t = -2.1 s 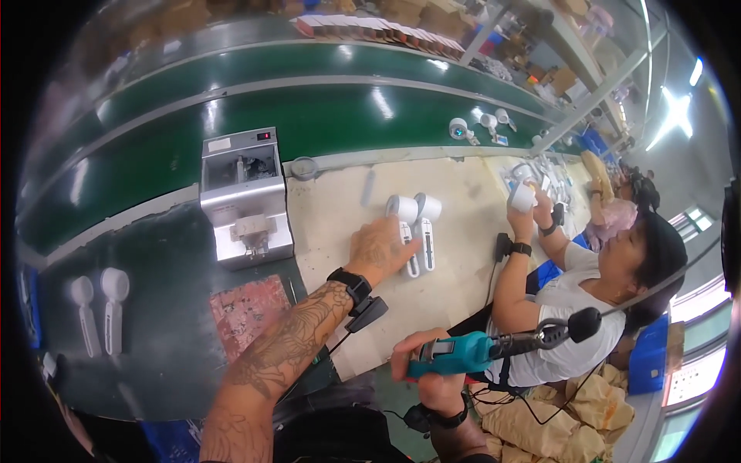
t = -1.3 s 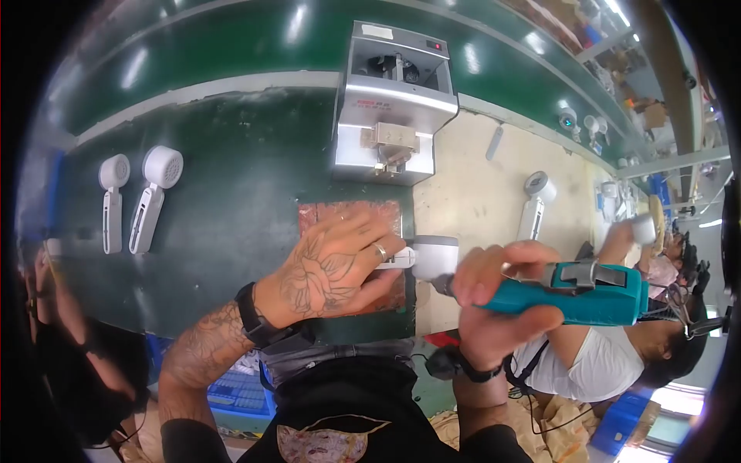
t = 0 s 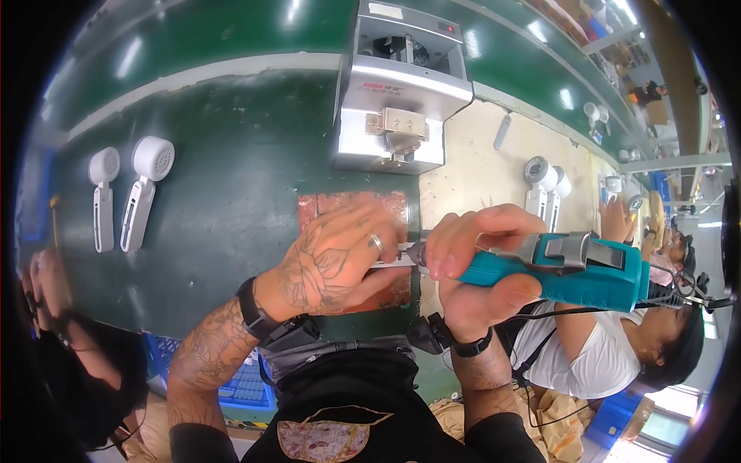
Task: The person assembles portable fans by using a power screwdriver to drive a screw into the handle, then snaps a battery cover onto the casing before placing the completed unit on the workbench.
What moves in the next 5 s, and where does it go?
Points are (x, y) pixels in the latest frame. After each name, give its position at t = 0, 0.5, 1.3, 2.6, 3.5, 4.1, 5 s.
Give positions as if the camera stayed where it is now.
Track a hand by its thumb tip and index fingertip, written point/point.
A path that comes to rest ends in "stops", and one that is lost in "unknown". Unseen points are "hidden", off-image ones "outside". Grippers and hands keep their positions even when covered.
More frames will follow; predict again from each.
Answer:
teal power screwdriver: (544, 270) (551, 269) (507, 92) (535, 165) (547, 243) (533, 229) (569, 332)
white portable fan: (404, 256) (403, 253) (402, 228) (406, 234) (405, 232) (406, 229) (159, 168)
left hand: (394, 273)/(385, 256) (395, 270)/(402, 239) (393, 252)/(403, 210) (392, 254)/(403, 208) (387, 241)/(401, 209) (383, 241)/(399, 210) (215, 200)/(214, 157)
right hand: (547, 303)/(483, 210) (541, 301)/(473, 201) (457, 74)/(430, 76) (496, 147)/(458, 139) (525, 261)/(481, 200) (485, 241)/(462, 214) (556, 358)/(524, 310)

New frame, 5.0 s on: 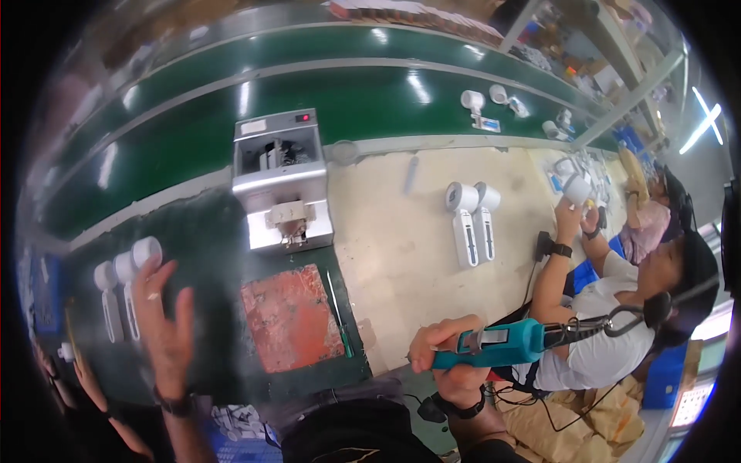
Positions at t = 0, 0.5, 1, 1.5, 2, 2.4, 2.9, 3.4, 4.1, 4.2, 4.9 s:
teal power screwdriver: (489, 346) (498, 350) (470, 307) (400, 295) (377, 287) (376, 293) (372, 299) (396, 299) (385, 227) (367, 221) (316, 172)
white portable fan: (462, 218) (466, 217) (374, 290) (330, 315) (330, 315) (326, 317) (325, 325) (335, 315) (333, 314) (328, 313) (322, 295)
left hand: (184, 293)/(177, 265) (478, 230)/(454, 217) (365, 304)/(362, 287) (326, 323)/(322, 304) (329, 325)/(323, 303) (329, 327)/(319, 304) (328, 332)/(313, 318) (331, 322)/(328, 298) (327, 325)/(325, 306) (324, 324)/(320, 303) (322, 314)/(318, 280)
right hand: (470, 375)/(437, 336) (469, 380)/(451, 331) (441, 323)/(430, 289) (390, 321)/(358, 267) (374, 304)/(344, 257) (356, 315)/(341, 261) (350, 327)/(335, 264) (350, 324)/(339, 266) (365, 251)/(340, 200) (350, 237)/(327, 195) (274, 183)/(281, 181)

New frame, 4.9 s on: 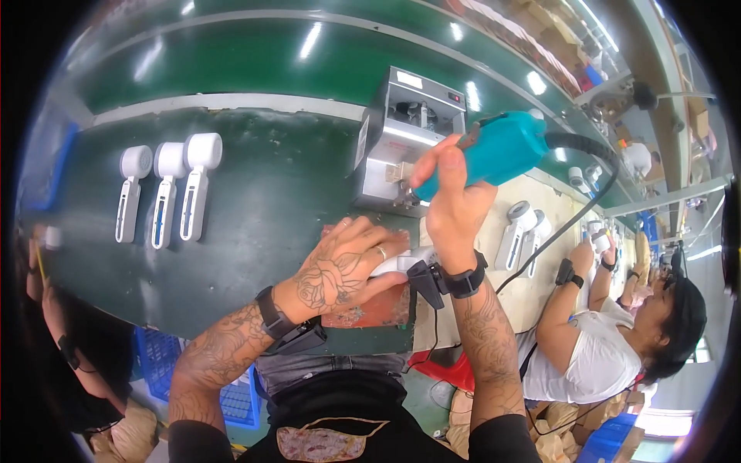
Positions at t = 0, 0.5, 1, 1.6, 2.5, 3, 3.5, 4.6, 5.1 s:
teal power screwdriver: (486, 155) (507, 223) (493, 222) (487, 149) (501, 256) (499, 260) (531, 337) (507, 330) (480, 306)
white portable fan: (408, 260) (405, 262) (405, 262) (404, 263) (403, 265) (397, 274) (210, 188) (191, 175) (191, 175)
white portable fan: (515, 231) (515, 231) (515, 231) (515, 231) (515, 231) (515, 231) (515, 231) (499, 248) (418, 272)
right hand: (450, 145)/(435, 143) (477, 229)/(450, 201) (454, 221)/(441, 219) (457, 138)/(443, 136) (464, 259)/(449, 238) (471, 267)/(454, 249) (515, 357)/(496, 313) (482, 336)/(478, 305) (448, 315)/(445, 283)

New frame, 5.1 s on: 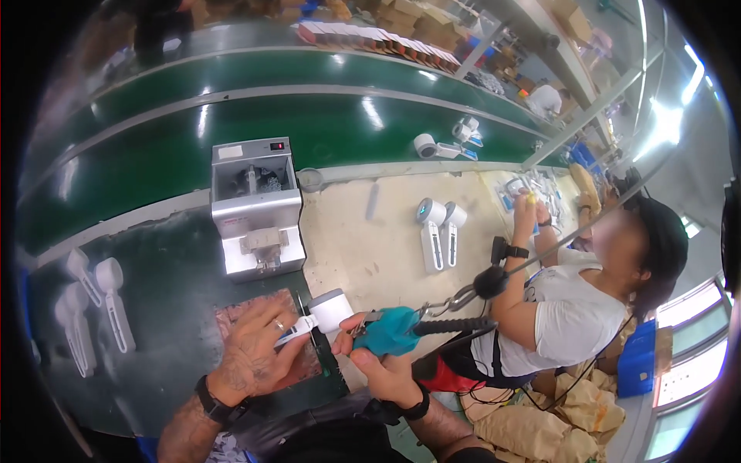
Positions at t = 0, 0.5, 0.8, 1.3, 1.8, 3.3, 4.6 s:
teal power screwdriver: (386, 333) (396, 306) (360, 238) (303, 191) (344, 255) (308, 186) (333, 307)
white portable fan: (309, 323) (310, 319) (307, 324) (298, 313) (299, 316) (298, 313) (281, 323)
left hand: (303, 339)/(298, 319) (307, 337)/(298, 320) (302, 331)/(295, 307) (301, 333)/(294, 298) (299, 332)/(289, 296) (288, 327)/(288, 298) (280, 331)/(283, 305)
right hand: (350, 354)/(344, 322) (402, 331)/(351, 281) (352, 244)/(311, 217) (266, 198)/(264, 198) (312, 276)/(302, 250) (273, 189)/(272, 190) (292, 320)/(295, 312)

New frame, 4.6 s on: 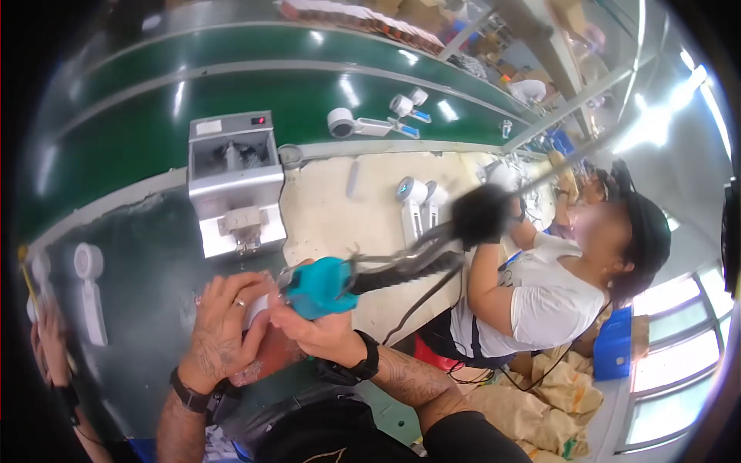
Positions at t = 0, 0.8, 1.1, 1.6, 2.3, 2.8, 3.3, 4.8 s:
teal power screwdriver: (317, 289) (437, 334) (433, 340) (447, 342) (384, 309) (310, 305) (295, 310) (357, 310)
white portable fan: (262, 308) (95, 305) (90, 311) (90, 311) (90, 311) (90, 311) (90, 311) hidden
white portable fan: (411, 207) (411, 207) (411, 207) (402, 200) (296, 306) (294, 316) stops
left hand: (261, 317)/(263, 289) (100, 334)/(87, 311) (369, 250)/(360, 230) (406, 215)/(391, 202) (286, 322)/(284, 298) (290, 329)/(282, 303) (288, 331)/(277, 310) (293, 324)/(282, 306)
right hand: (275, 305)/(278, 296) (396, 362)/(363, 329) (397, 372)/(367, 334) (409, 372)/(384, 335) (354, 331)/(341, 299) (353, 308)/(308, 254) (338, 315)/(301, 259) (430, 312)/(367, 258)

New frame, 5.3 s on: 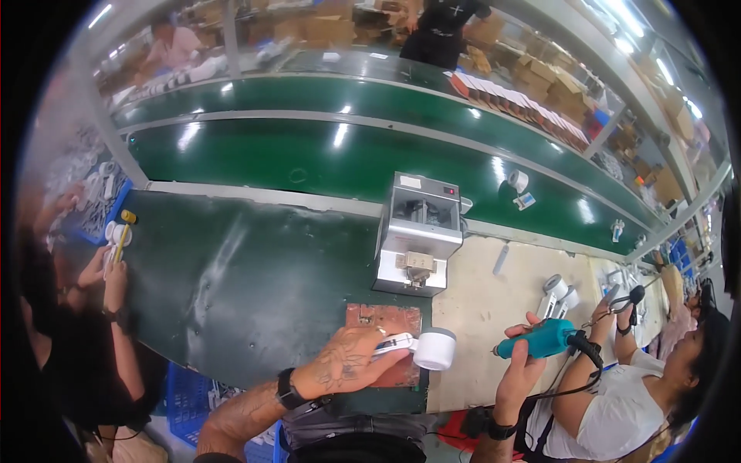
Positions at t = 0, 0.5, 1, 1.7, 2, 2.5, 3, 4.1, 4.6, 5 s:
teal power screwdriver: (537, 340) (508, 323) (456, 313) stops
white portable fan: (412, 345) (395, 362) (402, 366) stops
white battery cover: hidden (391, 392) (412, 392) (463, 398) (425, 412) (421, 403) (416, 415) (416, 416) (423, 404) (434, 397)
left hand: (400, 356)/(402, 336) (389, 373)/(397, 361) (387, 368)/(416, 363) stops
right hand: (520, 339)/(530, 315) (491, 334)/(515, 309) (398, 397)/(418, 363) (436, 402)/(457, 375) (405, 403)/(418, 391) (408, 392)/(415, 384) (416, 402)/(405, 384) (422, 397)/(407, 385) (419, 398)/(411, 385) (430, 390)/(419, 377)

